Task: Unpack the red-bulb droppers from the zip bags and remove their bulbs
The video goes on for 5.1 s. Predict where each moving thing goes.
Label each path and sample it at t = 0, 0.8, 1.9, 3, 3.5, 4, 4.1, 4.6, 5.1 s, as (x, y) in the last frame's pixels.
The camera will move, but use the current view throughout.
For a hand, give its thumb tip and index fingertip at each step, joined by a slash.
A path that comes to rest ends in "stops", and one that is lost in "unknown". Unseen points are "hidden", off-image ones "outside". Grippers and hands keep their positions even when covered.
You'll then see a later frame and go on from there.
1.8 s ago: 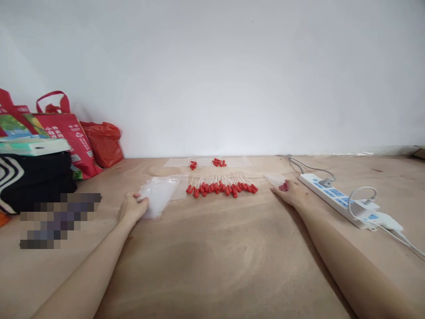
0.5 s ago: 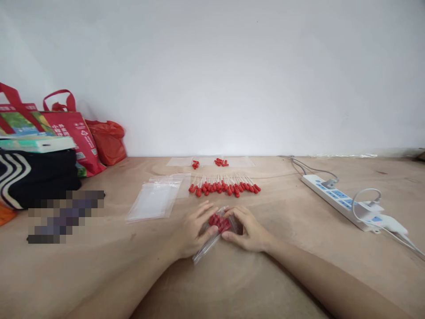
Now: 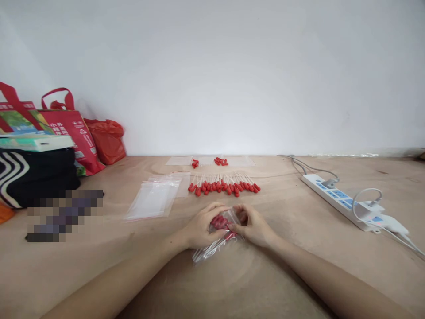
clear zip bag for droppers: (216, 236) (215, 244) (211, 244) (213, 245) (212, 246) (212, 245) (212, 245) (210, 243) (205, 246)
left hand: (226, 232)/(232, 212) (228, 221)/(237, 219) (224, 218)/(227, 227) (229, 222)/(234, 226) (231, 225)/(232, 228) (230, 223)/(230, 228) (228, 221)/(230, 227) (223, 217)/(226, 222) (227, 225)/(221, 229)
right hand: (229, 225)/(232, 212) (229, 226)/(233, 205) (230, 229)/(229, 213) (231, 240)/(228, 215) (230, 237)/(229, 213) (231, 231)/(227, 211) (232, 227)/(228, 213) (232, 227)/(224, 222) (231, 227)/(234, 232)

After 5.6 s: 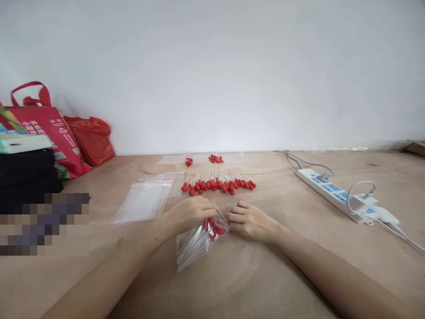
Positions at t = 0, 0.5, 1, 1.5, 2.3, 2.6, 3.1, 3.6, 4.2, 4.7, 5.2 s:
clear zip bag for droppers: (201, 240) (210, 235) (209, 230) (206, 231) (209, 231) (210, 232) (210, 231) (207, 225) stops
bunch of red-bulb droppers: hidden hidden hidden (221, 232) (228, 228) (230, 227) (240, 225) (256, 173) (241, 176) (248, 180) (244, 182)
left hand: (214, 213)/(217, 220) (208, 247)/(211, 214) (211, 242)/(215, 212) (210, 243)/(213, 214) (211, 244)/(216, 218) (211, 244)/(216, 217) (210, 242)/(214, 217) (206, 234)/(211, 212) (206, 235)/(210, 213) (206, 236)/(210, 213) (205, 235)/(206, 208)
right hand: (231, 227)/(230, 229) (227, 231)/(221, 227) (224, 244)/(225, 225) (226, 242)/(226, 229) (236, 237)/(233, 226) (232, 240)/(228, 224) (242, 234)/(238, 225) (252, 175)/(254, 175) (237, 180)/(240, 174) (248, 173)/(249, 178) (248, 193)/(246, 191)

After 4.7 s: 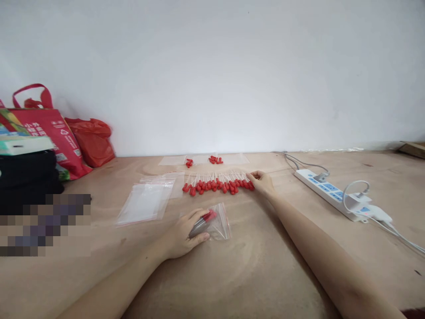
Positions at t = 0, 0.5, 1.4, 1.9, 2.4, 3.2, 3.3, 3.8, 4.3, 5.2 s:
clear zip bag for droppers: (208, 223) (207, 225) (209, 229) (208, 230) (209, 231) (211, 233) (210, 233) (200, 225) (198, 225) (195, 223)
bunch of red-bulb droppers: (203, 221) (203, 221) (207, 225) (209, 227) (221, 230) (240, 224) (243, 225) (250, 189) (238, 179) (238, 181)
left hand: (207, 235)/(211, 213) (206, 234)/(207, 208) (211, 240)/(211, 220) (213, 244)/(213, 215) (212, 246)/(211, 212) (216, 252)/(227, 225) (215, 251)/(226, 226) (209, 231)/(211, 221) (208, 231)/(213, 215) (207, 235)/(219, 219)
right hand: (247, 174)/(249, 178) (248, 193)/(246, 191) (218, 231)/(215, 213) (218, 236)/(217, 219) (225, 239)/(227, 227) (250, 234)/(244, 222) (250, 233)/(246, 224) (262, 194)/(262, 191) (236, 178)/(242, 179) (253, 169)/(255, 168)

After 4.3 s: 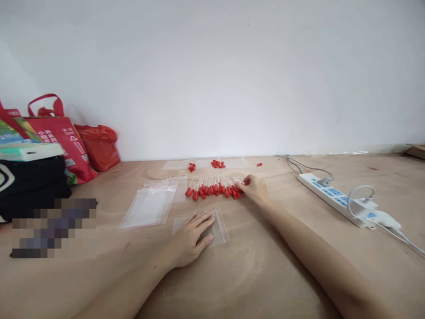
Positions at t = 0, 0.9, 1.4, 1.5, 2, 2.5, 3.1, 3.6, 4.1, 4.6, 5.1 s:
clear zip bag for droppers: (202, 229) (199, 228) (199, 227) (199, 228) (196, 236) (154, 202) (128, 232) stops
red-bulb glass dropper: (256, 165) (255, 170) (244, 176) (242, 177) hidden hidden hidden hidden hidden hidden hidden
red rubber dropper bulb: hidden hidden hidden hidden hidden hidden (188, 194) (190, 193) (200, 203) (216, 213) (215, 214)
glass dropper tube: hidden hidden hidden hidden hidden hidden (190, 185) (194, 184) (214, 196) (226, 213) (222, 214)
left hand: (211, 236)/(216, 220) (211, 240)/(222, 223) (213, 239)/(223, 224) (214, 239)/(223, 224) (197, 226)/(193, 221) (141, 201)/(133, 200) (202, 233)/(204, 216) (194, 196)/(193, 197) (194, 207)/(196, 204) (210, 216)/(213, 214) (214, 218)/(219, 213)
right hand: (239, 182)/(244, 183) (255, 172)/(258, 172) (243, 177)/(244, 180) (240, 179)/(242, 178) (247, 207)/(247, 207) (245, 211)/(243, 211) (238, 235)/(230, 212) (238, 231)/(230, 212) (238, 215)/(238, 193) (228, 211)/(229, 213) (223, 216)/(219, 213)

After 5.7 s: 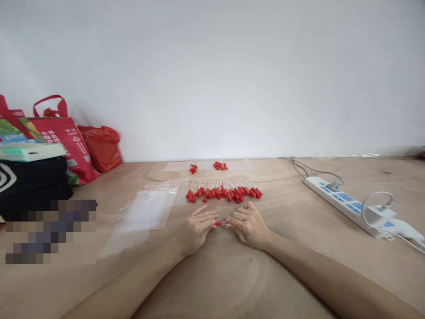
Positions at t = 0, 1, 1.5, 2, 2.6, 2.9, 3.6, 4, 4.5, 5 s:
red rubber dropper bulb: (217, 224) (194, 207) stops
glass dropper tube: (225, 224) (235, 210) (240, 216) stops
red rubber dropper bulb: hidden hidden (186, 198) (185, 198) (212, 220) (219, 224) (221, 227) (222, 229) (203, 213) (190, 208)
glass dropper tube: hidden hidden (190, 188) (189, 188) (228, 218) (231, 224) (228, 227) (228, 229) (238, 213) (237, 211)
left hand: (214, 224)/(220, 224) (194, 209)/(198, 203) (192, 203)/(190, 202) (190, 199)/(188, 202) (204, 224)/(206, 223) (211, 226)/(213, 225) (218, 228)/(225, 226) (215, 229)/(223, 232) (200, 216)/(205, 212) (194, 206)/(192, 202)
right hand: (228, 224)/(228, 225) (244, 212)/(233, 208) (233, 219)/(231, 213) (244, 212)/(242, 213) (237, 225)/(233, 206) (233, 225)/(229, 221) (230, 228)/(229, 227) (233, 228)/(231, 230) (245, 213)/(240, 208) (248, 212)/(238, 207)

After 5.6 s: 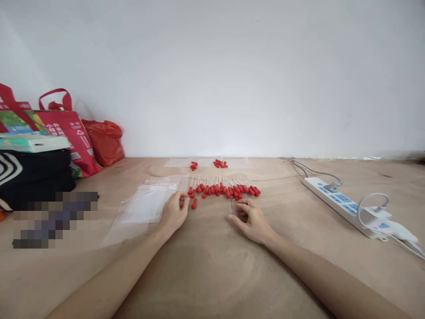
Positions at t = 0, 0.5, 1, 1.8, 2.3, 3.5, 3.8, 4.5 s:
red rubber dropper bulb: (189, 195) (184, 191) (179, 187) (218, 223) (218, 227) (183, 198) hidden hidden
glass dropper tube: (191, 184) (189, 183) (180, 176) (224, 223) (225, 227) (225, 206) (224, 210) (224, 210)
left hand: (188, 199)/(188, 199) (192, 188)/(186, 193) (180, 189)/(178, 194) (219, 226)/(222, 218) (215, 228)/(221, 230) (189, 196)/(186, 195) (188, 197)/(187, 196) (194, 188)/(193, 191)
right hand: (232, 217)/(232, 209) (240, 210)/(237, 204) (243, 207)/(240, 202) (226, 224)/(224, 223) (231, 227)/(225, 229) (230, 209)/(228, 207) (222, 221)/(227, 210) (239, 203)/(237, 203)

